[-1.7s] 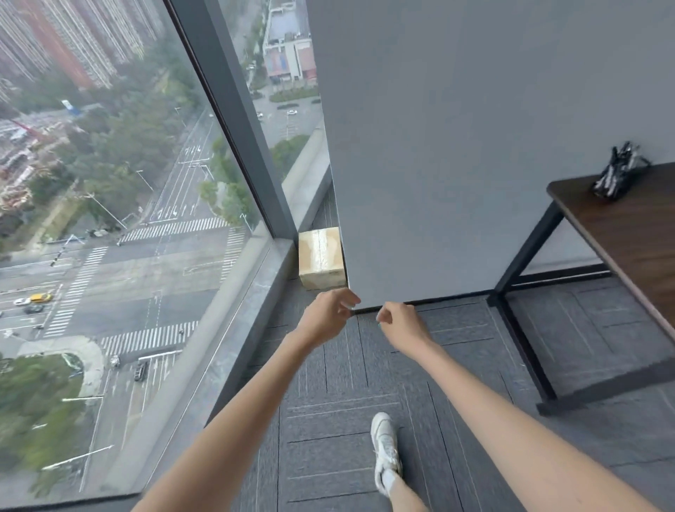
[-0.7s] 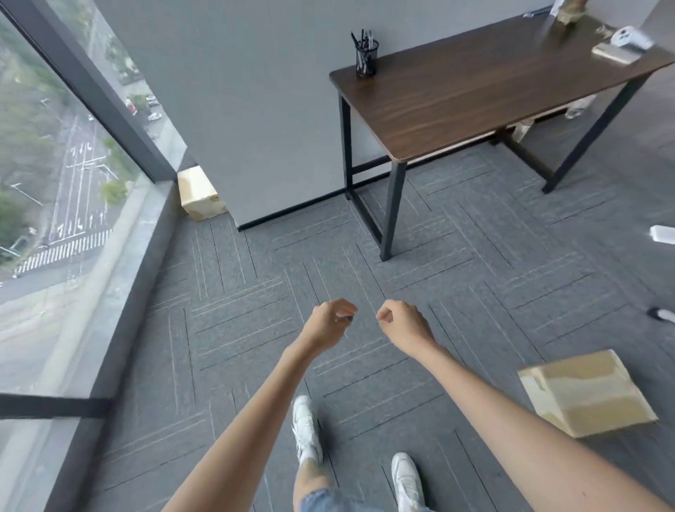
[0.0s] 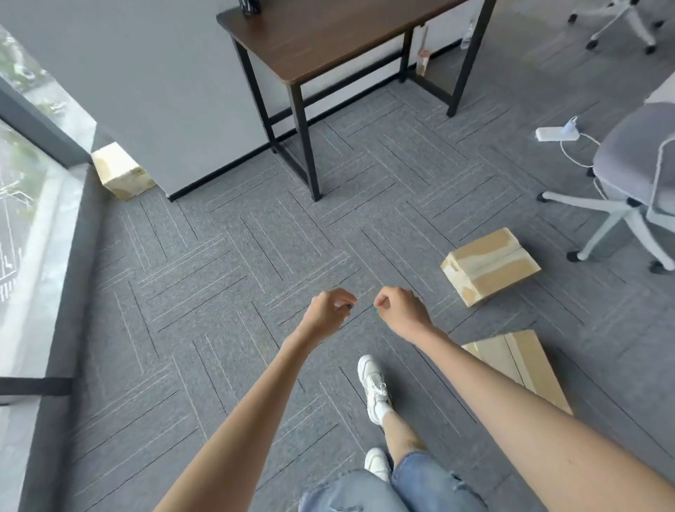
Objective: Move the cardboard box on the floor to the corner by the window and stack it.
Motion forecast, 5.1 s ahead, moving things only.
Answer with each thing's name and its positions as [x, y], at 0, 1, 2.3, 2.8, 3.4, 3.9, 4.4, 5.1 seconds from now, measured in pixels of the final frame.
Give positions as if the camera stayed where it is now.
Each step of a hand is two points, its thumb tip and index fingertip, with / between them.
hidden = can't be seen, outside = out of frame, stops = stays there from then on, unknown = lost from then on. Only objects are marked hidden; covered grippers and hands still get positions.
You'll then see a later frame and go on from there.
worn taped cardboard box: [519, 367] [519, 367] [507, 382] [504, 379] [538, 368] [582, 324] [414, 325] outside
left hand: [342, 308]/[352, 304] [562, 392]/[567, 394] [503, 366]/[485, 342] [493, 377]/[476, 356] [519, 364]/[493, 338] [549, 323]/[509, 280] [378, 354]/[300, 318] outside
right hand: [381, 304]/[377, 305] [614, 407]/[611, 404] [527, 387]/[546, 379] [520, 390]/[539, 379] [560, 386]/[585, 368] [616, 345]/[639, 308] [462, 313]/[480, 249] outside/[34, 161]

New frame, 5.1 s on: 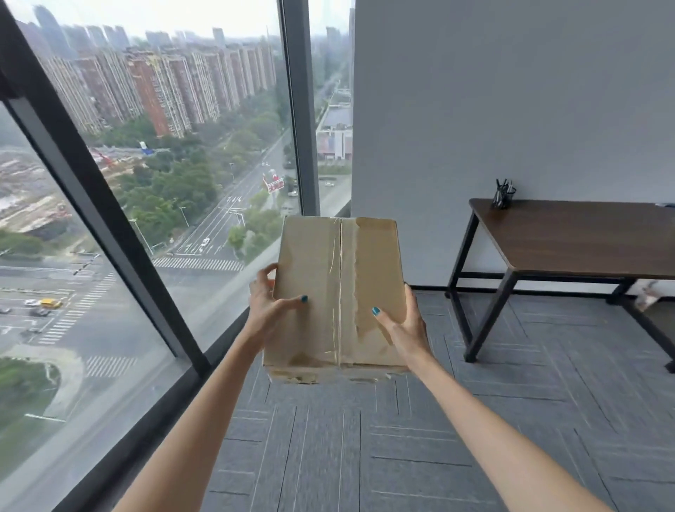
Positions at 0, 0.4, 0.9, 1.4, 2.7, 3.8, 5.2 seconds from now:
worn taped cardboard box: [337, 298] [326, 243] [316, 205] [320, 201] [336, 243] [337, 243] [337, 237]
left hand: [308, 297]/[282, 263] [297, 225]/[279, 201] [294, 177]/[280, 164] [294, 173]/[289, 164] [319, 232]/[317, 225] [322, 244]/[321, 232] [323, 240]/[321, 228]
right hand: [373, 307]/[405, 281] [348, 230]/[370, 212] [331, 179]/[346, 170] [321, 176]/[335, 172] [339, 233]/[346, 226] [343, 244]/[341, 233] [343, 239]/[341, 229]

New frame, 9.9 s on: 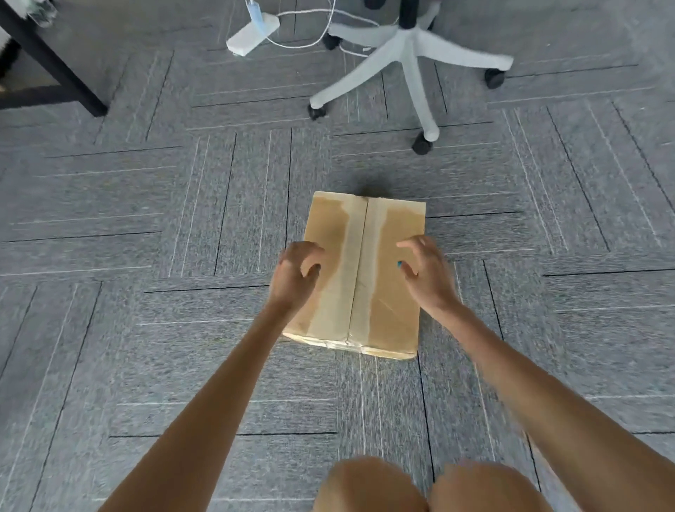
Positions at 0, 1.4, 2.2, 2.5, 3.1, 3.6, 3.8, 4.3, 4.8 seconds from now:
brown cardboard box with central tape strip: [360, 274] [348, 248] hidden hidden hidden hidden hidden hidden hidden
left hand: [315, 269]/[321, 252] [315, 274]/[282, 236] unknown
right hand: [402, 264]/[400, 245] [387, 266]/[406, 242] unknown

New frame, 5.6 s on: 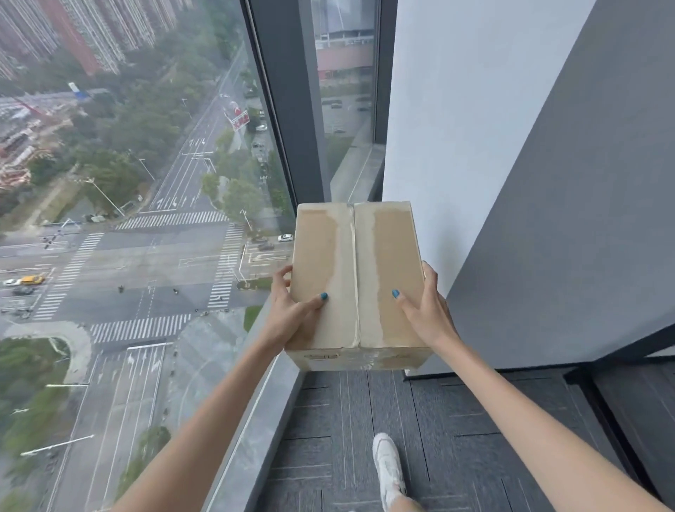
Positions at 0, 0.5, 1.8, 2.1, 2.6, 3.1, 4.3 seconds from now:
brown cardboard box with central tape strip: [355, 284] [362, 270] [371, 288] [371, 287] [371, 280] stops
left hand: [324, 294]/[296, 266] [342, 276]/[325, 258] [359, 299]/[350, 276] [353, 308]/[350, 279] [357, 298]/[350, 270] [357, 297]/[351, 270] [356, 296]/[360, 287]
right hand: [396, 290]/[422, 260] [385, 275]/[398, 256] [383, 289]/[399, 272] [381, 309]/[393, 278] [388, 295]/[390, 269] [387, 296]/[390, 270] [384, 298]/[382, 284]

